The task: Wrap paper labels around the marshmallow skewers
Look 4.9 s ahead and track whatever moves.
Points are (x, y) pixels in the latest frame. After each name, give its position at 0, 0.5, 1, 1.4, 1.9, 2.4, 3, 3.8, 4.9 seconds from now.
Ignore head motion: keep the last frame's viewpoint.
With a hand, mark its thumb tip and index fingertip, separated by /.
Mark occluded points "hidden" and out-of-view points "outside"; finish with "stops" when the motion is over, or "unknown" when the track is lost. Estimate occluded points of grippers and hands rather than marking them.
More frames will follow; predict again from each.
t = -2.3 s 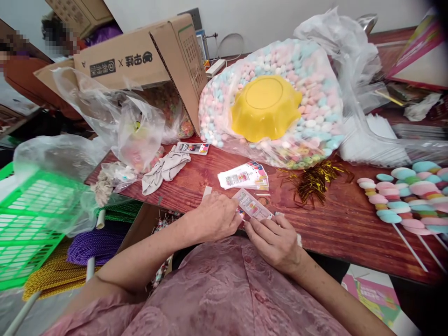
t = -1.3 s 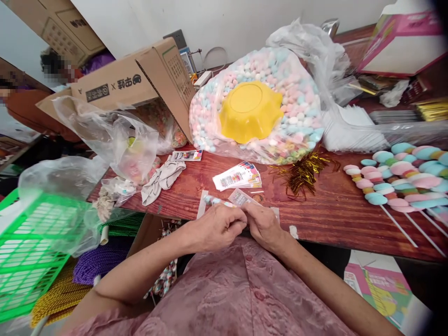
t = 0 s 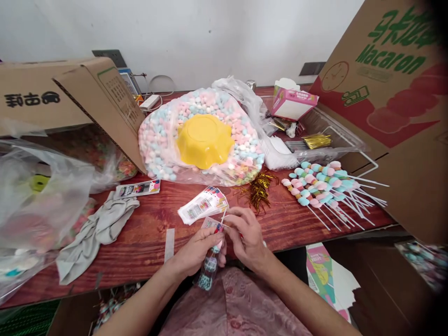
marshmallow skewer in printed wrapper: (211, 261) (216, 260) (221, 259) (224, 258) (236, 248) (240, 242) (226, 237) (219, 242) (208, 278)
left hand: (227, 235)/(222, 249) (238, 274)/(231, 281) (229, 245)/(222, 263) (237, 238)/(235, 251) (251, 230)/(251, 238) (252, 230)/(249, 242) (229, 230)/(228, 243) (225, 231)/(223, 244) (234, 280)/(225, 286)
right hand: (231, 231)/(222, 230) (238, 261)/(234, 264) (263, 217)/(262, 218) (271, 212)/(269, 216) (279, 205)/(270, 203) (254, 219)/(247, 200) (233, 229)/(230, 231) (230, 231)/(218, 225) (235, 266)/(225, 272)

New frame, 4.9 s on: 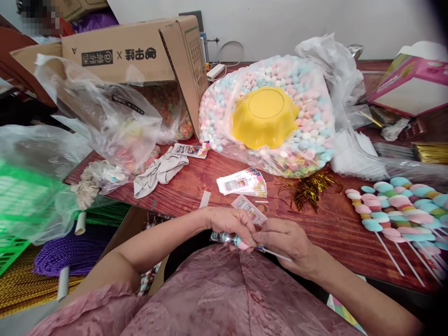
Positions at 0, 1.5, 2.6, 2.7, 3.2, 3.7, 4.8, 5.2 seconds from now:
marshmallow skewer in printed wrapper: (234, 241) (216, 211) hidden hidden hidden hidden hidden hidden
clear printed wrapper: (249, 210) (249, 210) (260, 234) (264, 222) (236, 183) (236, 180) (257, 194) (253, 197)
stack of printed wrappers: (242, 183) (242, 183) (242, 183) (242, 183) (236, 183) (236, 183) (257, 194) (250, 197)
left hand: (260, 254)/(249, 255) (229, 210)/(229, 209) (202, 152)/(203, 151) (202, 151)/(203, 152) (204, 149)/(204, 148) (241, 178)/(242, 178) (251, 193)/(254, 193) (250, 195)/(252, 196)
right hand: (264, 244)/(252, 244) (230, 198)/(232, 204) (286, 234)/(281, 228) (283, 219)/(280, 214) (251, 184)/(247, 168) (250, 183)/(251, 166) (268, 200)/(267, 181) (276, 208)/(269, 202)

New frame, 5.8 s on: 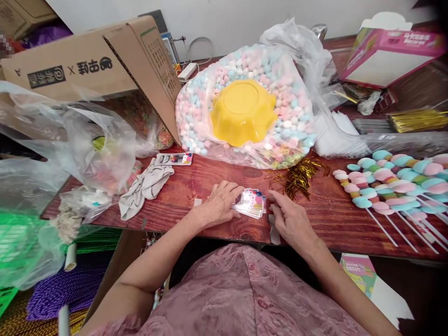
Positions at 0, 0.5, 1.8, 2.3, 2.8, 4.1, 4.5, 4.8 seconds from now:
pastel marshmallow skewer: (352, 189) (352, 189) (352, 189) (352, 189) (301, 199) (255, 206) (248, 206) (251, 210)
clear printed wrapper: (245, 200) (244, 200) (242, 200) (244, 202) (244, 202) (246, 206) (251, 205) (255, 208)
stack of printed wrappers: (243, 203) (235, 201) (235, 198) stops
left hand: (238, 211)/(245, 191) (239, 210)/(242, 205) (243, 211)/(243, 212) (241, 205)/(238, 207) (242, 205)/(237, 206) (257, 214)/(252, 202) (271, 227)/(259, 205) (274, 229)/(264, 206)

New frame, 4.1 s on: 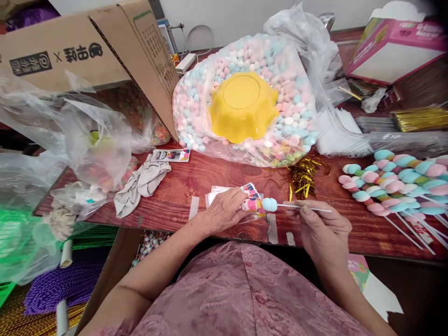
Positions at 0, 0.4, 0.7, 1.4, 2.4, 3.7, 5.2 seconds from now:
pastel marshmallow skewer: (253, 204) (248, 205) (250, 209) (250, 208) (246, 206) hidden (252, 215)
clear printed wrapper: (245, 205) (250, 205) (255, 208) (255, 208) (250, 205) hidden (253, 215)
left hand: (256, 214)/(251, 201) (270, 228)/(258, 205) (273, 230)/(263, 206) (271, 220)/(264, 215) (262, 205)/(254, 216) (243, 205)/(239, 215) (266, 214)/(254, 225)
right hand: (301, 208)/(300, 203) (280, 206)/(278, 205) (272, 206)/(268, 208) (269, 203)/(272, 206) (264, 200)/(260, 202) (275, 181)/(272, 182) (259, 215)/(260, 216)

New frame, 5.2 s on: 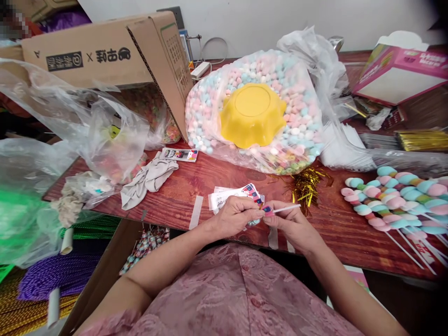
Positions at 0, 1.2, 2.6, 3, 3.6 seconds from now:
pastel marshmallow skewer: (253, 218) (256, 258) (253, 211) (234, 225) hidden
clear printed wrapper: (256, 217) (259, 259) (254, 211) (234, 225) hidden
left hand: (269, 216)/(256, 226) (264, 272)/(268, 263) (266, 228)/(268, 220) (229, 220)/(240, 210) (240, 221)/(242, 215)
right hand: (262, 217)/(262, 219) (287, 257)/(267, 256) (270, 211)/(261, 211) unknown

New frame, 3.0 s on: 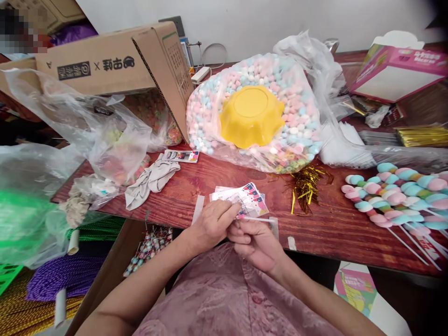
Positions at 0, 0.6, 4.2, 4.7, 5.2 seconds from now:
mostly pink marshmallow skewer: hidden hidden (318, 239) (303, 231) (301, 187)
left hand: (229, 217)/(240, 208) (241, 219)/(243, 214) (238, 196)/(239, 200) stops

